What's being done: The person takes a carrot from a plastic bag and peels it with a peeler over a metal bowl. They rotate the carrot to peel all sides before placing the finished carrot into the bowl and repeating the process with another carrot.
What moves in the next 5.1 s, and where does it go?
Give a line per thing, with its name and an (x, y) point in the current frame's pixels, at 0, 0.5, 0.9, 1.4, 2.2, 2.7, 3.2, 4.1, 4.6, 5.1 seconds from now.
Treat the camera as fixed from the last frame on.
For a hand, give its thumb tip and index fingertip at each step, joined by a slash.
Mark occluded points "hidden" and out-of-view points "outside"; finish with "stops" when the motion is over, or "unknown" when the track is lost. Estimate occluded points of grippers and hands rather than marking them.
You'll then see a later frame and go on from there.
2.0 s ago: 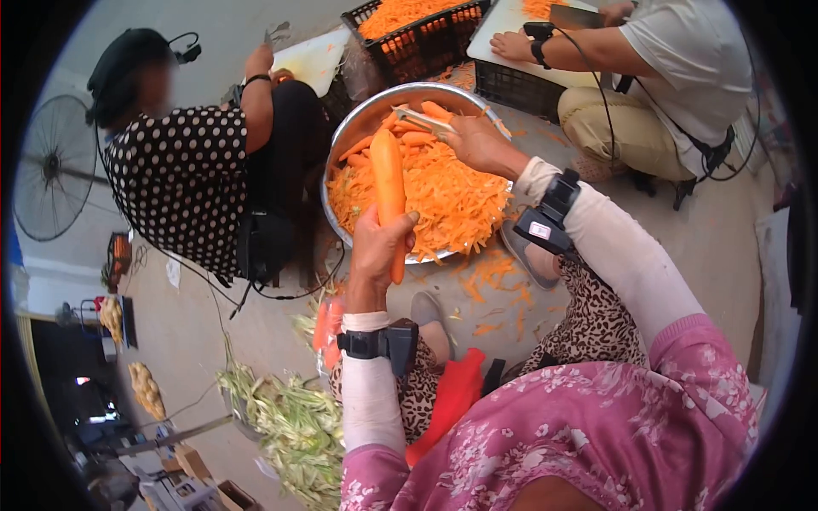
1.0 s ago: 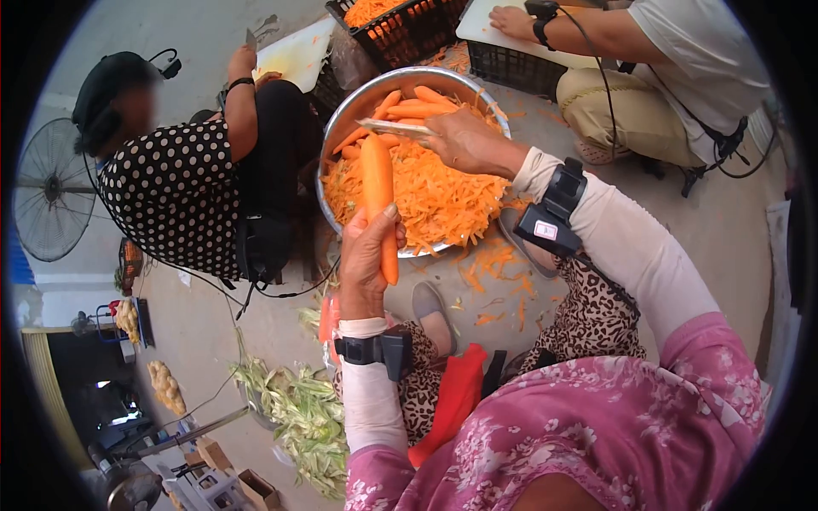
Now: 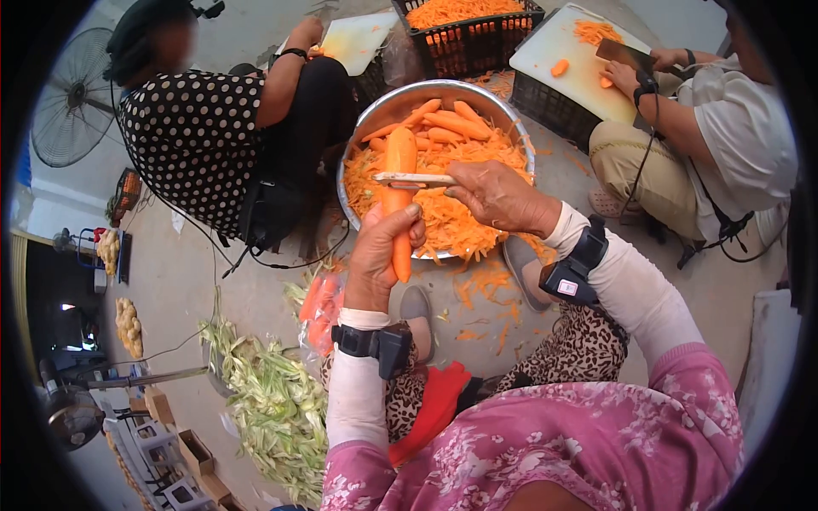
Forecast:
large orange carrot: (399, 198) (393, 194) (395, 201) (390, 201) (395, 195) (375, 200) (362, 206) (417, 210) (363, 195) (362, 194)
vegetable peeler: (418, 180) (445, 125) (424, 138) (407, 169) (457, 125) (450, 115) (450, 137) (445, 117) (423, 158) (398, 166)
left hand: (412, 207)/(416, 195) (401, 205)/(413, 188) (410, 215)/(419, 199) (390, 205)/(410, 193) (403, 209)/(418, 194) (394, 202)/(392, 198) (378, 201)/(378, 202) (398, 236)/(400, 206) (340, 204)/(295, 179) (325, 191)/(362, 176)
right hand: (451, 192)/(461, 186) (470, 147)/(478, 149) (453, 161)/(462, 159) (440, 188)/(454, 183) (478, 146)/(487, 147) (474, 144)/(482, 142) (476, 163)/(482, 160) (458, 147)/(445, 160) (423, 202)/(416, 201) (406, 211)/(397, 211)

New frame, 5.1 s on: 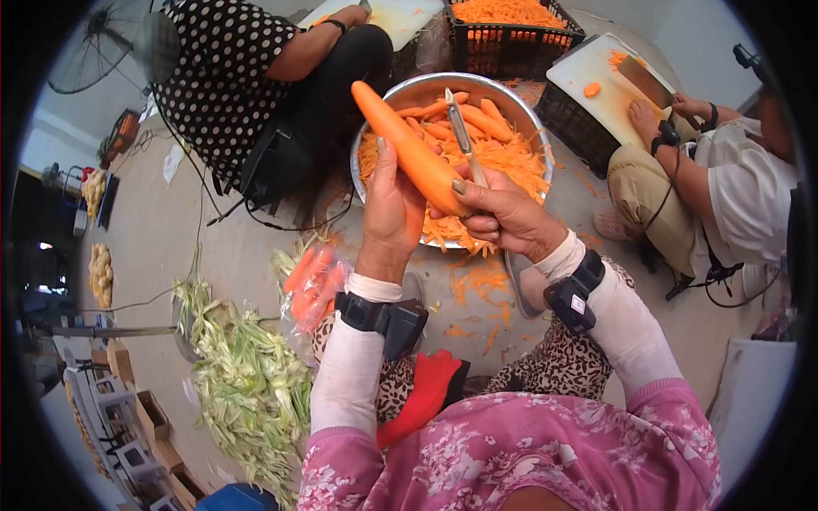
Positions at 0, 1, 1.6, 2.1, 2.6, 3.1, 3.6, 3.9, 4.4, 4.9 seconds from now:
large orange carrot: (414, 153) (417, 173) (416, 176) (412, 178) (419, 179) (422, 196) (453, 210) (447, 186) (471, 187) (502, 190)
vegetable peeler: (461, 133) (464, 130) (430, 172) (427, 169) (427, 168) (431, 182) (413, 178) (402, 201) (408, 191) (451, 146)
left hand: (374, 141)/(414, 136) (383, 150)/(423, 151) (396, 155)/(422, 149) (394, 153)/(423, 147) (402, 155)/(430, 147) (408, 168)/(432, 162) (435, 185)/(460, 186) (416, 203)/(439, 194) (444, 194)/(466, 195) (483, 157)/(508, 154)
right hand: (464, 178)/(445, 179) (483, 155)/(491, 157) (465, 192)/(470, 188) (457, 191)/(464, 190) (460, 192)/(467, 188) (459, 202)/(469, 198) (449, 202)/(462, 195) (441, 222)/(452, 208) (450, 212)/(457, 203) (468, 174)/(470, 162)

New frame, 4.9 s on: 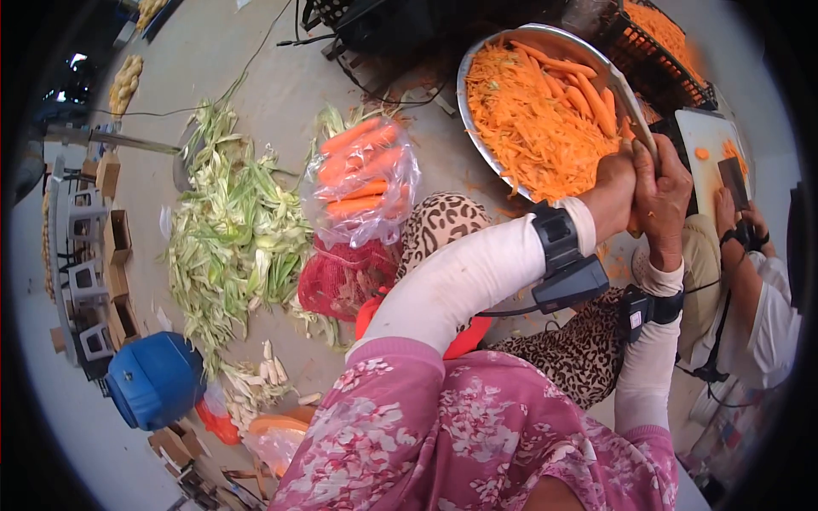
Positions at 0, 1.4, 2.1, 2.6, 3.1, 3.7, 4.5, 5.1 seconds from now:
large orange carrot: (630, 179) (641, 161) (625, 158) (592, 132) (597, 126) (597, 129) (601, 130) (615, 142)
vegetable peeler: (634, 112) (656, 111) (652, 131) (639, 117) (637, 118) (664, 115) (675, 124) (652, 124)
left hand: (631, 140)/(654, 155) (627, 117)/(643, 133) (615, 114)/(633, 139) (579, 94)/(603, 118) (589, 91)/(614, 119) (582, 88)/(612, 129) (586, 88)/(618, 125) (607, 103)/(631, 144)
right hand: (635, 146)/(639, 138) (659, 139)/(660, 134) (650, 145)/(653, 136) (657, 149)/(653, 145) (654, 148)/(654, 147) (672, 140)/(667, 139) (676, 143)/(673, 144) (660, 142)/(661, 144)

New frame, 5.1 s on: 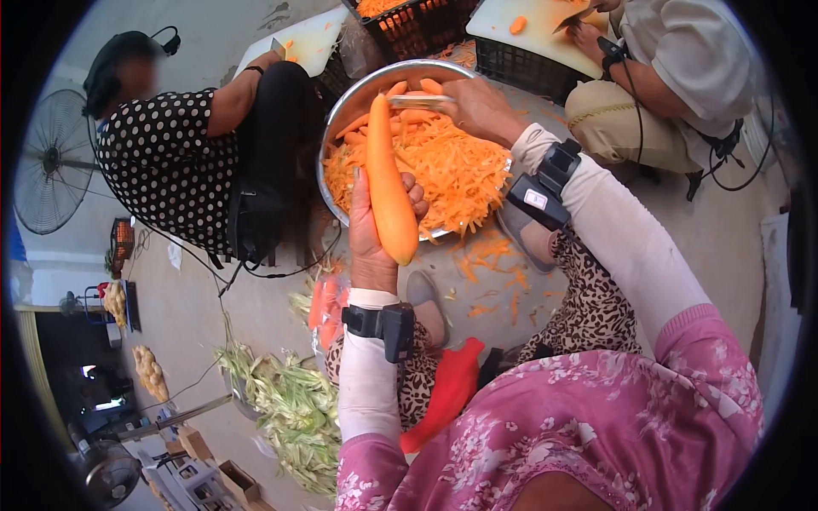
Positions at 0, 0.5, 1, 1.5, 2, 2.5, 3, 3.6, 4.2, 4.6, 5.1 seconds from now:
large orange carrot: (386, 181) (373, 183) (383, 178) (375, 184) (376, 183) (383, 189) (384, 182) (401, 182) (401, 184) (381, 187) (402, 187)
vegetable peeler: (422, 101) (390, 174) (431, 91) (394, 156) (405, 106) (396, 107) (419, 94) (424, 90) (412, 97) (395, 160) (420, 99)
left hand: (352, 169)/(394, 167) (335, 173)/(376, 158) (354, 169)/(391, 162) (346, 174)/(380, 165) (348, 173)/(383, 163) (357, 169)/(389, 164) (358, 171)/(390, 164) (373, 170)/(405, 167) (374, 174)/(402, 165) (344, 174)/(384, 159) (379, 172)/(413, 168)
right hand: (441, 103)/(448, 99) (417, 177)/(423, 171) (441, 101)/(450, 96) (420, 160)/(425, 156) (425, 116)/(437, 121) (415, 124)/(420, 120) (435, 106)/(444, 103) (443, 96)/(447, 87) (434, 110)/(434, 101) (420, 166)/(432, 169) (438, 108)/(444, 97)

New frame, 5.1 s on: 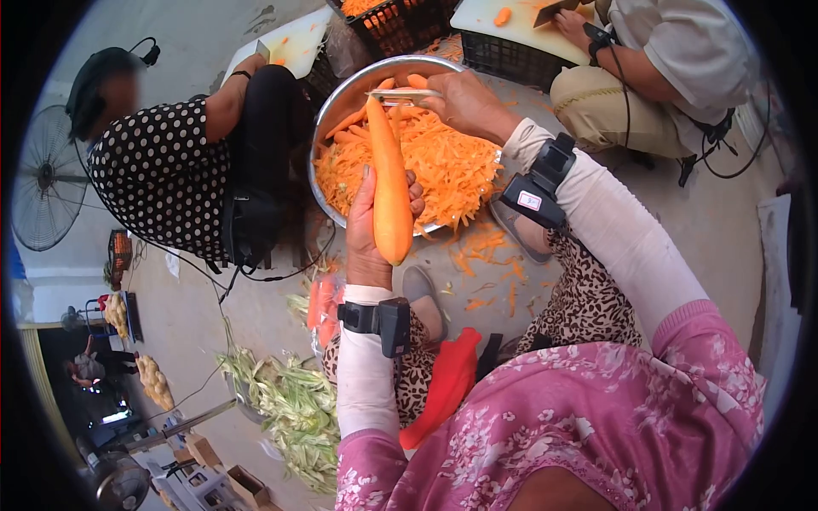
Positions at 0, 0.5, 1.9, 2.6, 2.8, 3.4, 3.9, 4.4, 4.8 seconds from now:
large orange carrot: (389, 181) (372, 180) (377, 183) (379, 182) (371, 183) (372, 180) (376, 180) (368, 184) (376, 185)
vegetable peeler: (404, 93) (384, 176) (392, 126) (393, 95) (382, 167) (399, 89) (394, 92) (379, 169) (433, 73)
left hand: (364, 168)/(398, 162) (345, 172)/(374, 161) (348, 170)/(378, 155) (345, 166)/(383, 154) (341, 171)/(371, 158) (342, 167)/(378, 155) (355, 169)/(394, 145) (335, 169)/(370, 160) (338, 171)/(386, 176)
right hand: (422, 101)/(429, 90) (411, 174)/(422, 168) (417, 132)/(420, 132) (421, 100)/(428, 104) (410, 171)/(417, 167) (420, 101)/(435, 106) (423, 102)/(432, 99) (408, 172)/(414, 168) (440, 84)/(447, 82)

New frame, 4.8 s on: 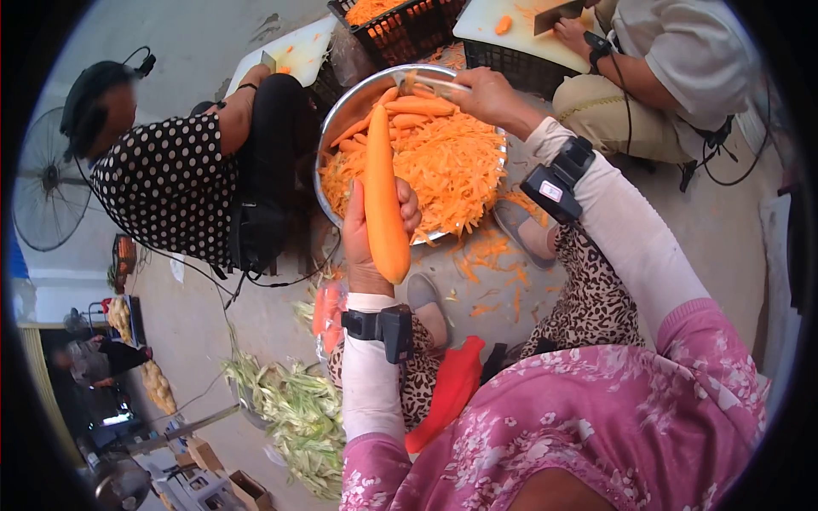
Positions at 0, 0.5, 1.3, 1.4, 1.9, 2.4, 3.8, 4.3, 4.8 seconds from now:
large orange carrot: (383, 195) (372, 197) (373, 197) (377, 197) (383, 195) (380, 198) (385, 203) (390, 211) hidden
vegetable peeler: (437, 83) (379, 159) (384, 128) (410, 101) (380, 165) (389, 125) (384, 116) (363, 178) (317, 197)
left hand: (346, 181)/(393, 187) (341, 182)/(377, 157) (337, 182)/(374, 173) (343, 180)/(382, 173) (360, 190)/(375, 167) (361, 193)/(375, 163) (371, 186)/(380, 176) (375, 188)/(387, 172) unknown
right hand: (444, 94)/(452, 92) (411, 166)/(416, 161) (410, 143)/(420, 138) (425, 109)/(435, 106) (410, 170)/(419, 163) (417, 135)/(421, 138) (424, 141)/(407, 123) (400, 191)/(402, 180) (360, 207)/(357, 198)

